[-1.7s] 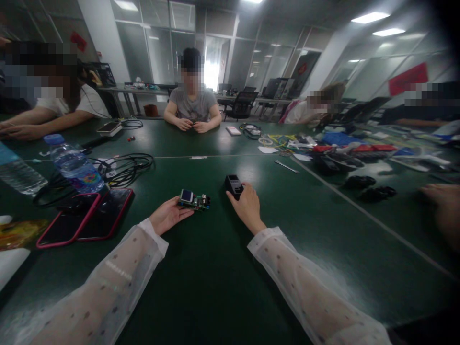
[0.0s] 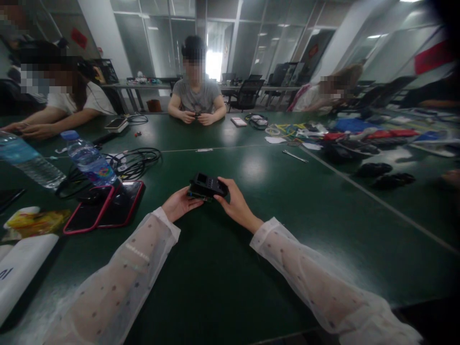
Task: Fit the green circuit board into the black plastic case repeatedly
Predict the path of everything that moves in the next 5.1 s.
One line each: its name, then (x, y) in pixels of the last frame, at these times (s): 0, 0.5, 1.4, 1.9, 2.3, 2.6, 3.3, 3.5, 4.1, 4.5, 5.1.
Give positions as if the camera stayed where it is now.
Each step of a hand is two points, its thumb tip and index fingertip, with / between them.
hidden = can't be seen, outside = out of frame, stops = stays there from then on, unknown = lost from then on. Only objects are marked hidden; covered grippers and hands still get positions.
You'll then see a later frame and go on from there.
black plastic case: (210, 185) (209, 187) (205, 193) (206, 193) (205, 192) (206, 192) (207, 193) (207, 193) (245, 170) (252, 175) (252, 175)
right hand: (216, 196)/(217, 178) (216, 197)/(216, 180) (218, 190)/(217, 184) (219, 189)/(218, 185) (220, 188)/(217, 186) (218, 188)/(214, 187) (212, 202)/(214, 187) (213, 201)/(215, 186) (244, 178)/(254, 170) (251, 180)/(262, 175) (251, 179)/(263, 171)

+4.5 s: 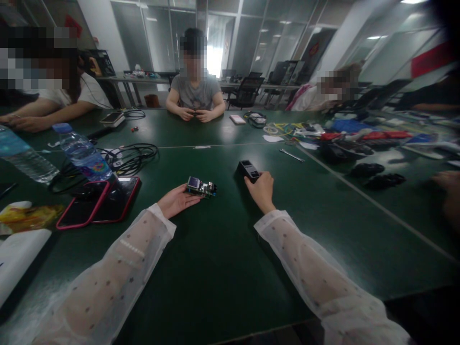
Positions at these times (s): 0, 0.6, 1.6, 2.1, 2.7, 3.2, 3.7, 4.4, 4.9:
black plastic case: (249, 172) (249, 173) (249, 173) (249, 173) (245, 171) (235, 170) (207, 186) (207, 192) (207, 192)
left hand: (189, 185)/(197, 184) (189, 185)/(197, 184) (191, 186)/(196, 181) (191, 185)/(193, 179) (197, 198)/(195, 180) (193, 197)/(195, 180) (190, 197)/(191, 177) (191, 183)/(192, 179) (192, 183)/(192, 181)
right hand: (247, 177)/(258, 173) (247, 176)/(260, 169) (210, 199)/(211, 179) (215, 195)/(211, 182) (239, 176)/(244, 165) (238, 177)/(244, 166) (214, 194)/(214, 178) (214, 200)/(213, 184) (216, 194)/(213, 183)

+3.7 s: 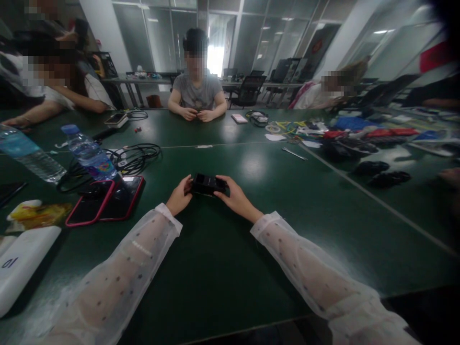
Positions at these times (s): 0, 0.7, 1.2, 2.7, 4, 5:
black plastic case: (210, 185) (209, 190) (210, 191) (210, 185) (212, 184) (249, 171)
left hand: (193, 196)/(194, 176) (194, 181)/(194, 178) (195, 182)/(195, 180) (200, 192)/(197, 176) stops
right hand: (216, 193)/(216, 177) (217, 198)/(215, 183) (218, 193)/(215, 181) (221, 183)/(220, 182) (217, 191)/(218, 177) (247, 176)/(258, 170)

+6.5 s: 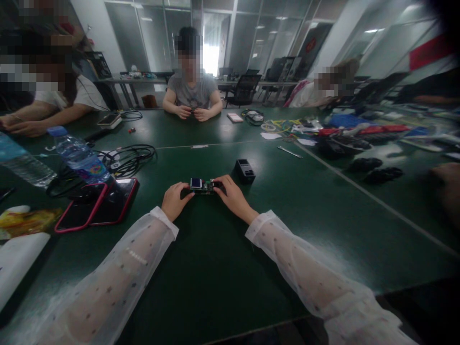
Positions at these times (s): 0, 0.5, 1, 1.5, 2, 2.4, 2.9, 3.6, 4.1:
black plastic case: (245, 172) (245, 172) (245, 172) (245, 172) (245, 172) (244, 171) (207, 177) (201, 187) (201, 194)
left hand: (193, 193)/(191, 189) (193, 194)/(191, 193) (195, 195)/(191, 183) (195, 195)/(191, 187) (192, 193)/(190, 180) (189, 191)/(188, 176) (188, 191)/(189, 177) (195, 197)/(186, 177) (187, 184)/(188, 181)
right hand: (217, 188)/(213, 182) (218, 188)/(213, 182) (217, 189)/(213, 182) (217, 189)/(212, 183) (219, 185)/(216, 180) (243, 176)/(252, 165) (215, 188)/(216, 172) (208, 198)/(205, 181) (206, 203)/(202, 186)

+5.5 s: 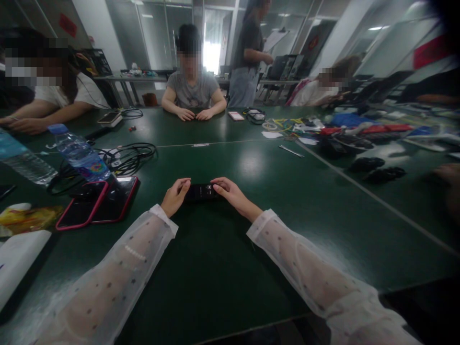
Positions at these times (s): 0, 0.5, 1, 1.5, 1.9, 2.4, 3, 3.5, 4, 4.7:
right hand: (214, 186)/(212, 182) (219, 181)/(215, 179) (216, 182)/(213, 181) (214, 183)/(212, 182) (215, 183)/(212, 183) (210, 191)/(210, 185) (206, 198)/(207, 182) stops

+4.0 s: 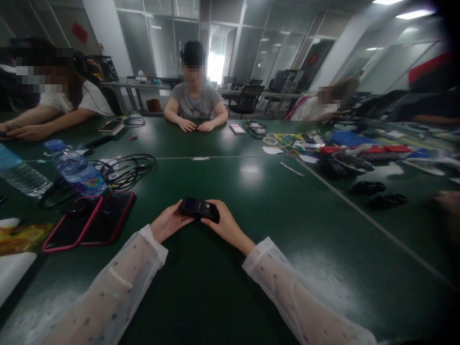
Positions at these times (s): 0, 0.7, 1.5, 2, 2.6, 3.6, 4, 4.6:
black plastic case: (200, 209) (199, 208) (231, 191) (232, 189) (231, 189) (199, 196) (197, 198) (195, 196)
left hand: (184, 201)/(190, 200) (182, 199)/(191, 200) (186, 201)/(189, 196) (184, 194)/(188, 189) stops
right hand: (204, 220)/(206, 203) (204, 219)/(207, 202) (231, 198)/(239, 189) (231, 195)/(239, 187) (230, 196)/(238, 186) (203, 204)/(204, 187) (201, 209)/(201, 191) (209, 194)/(207, 187)

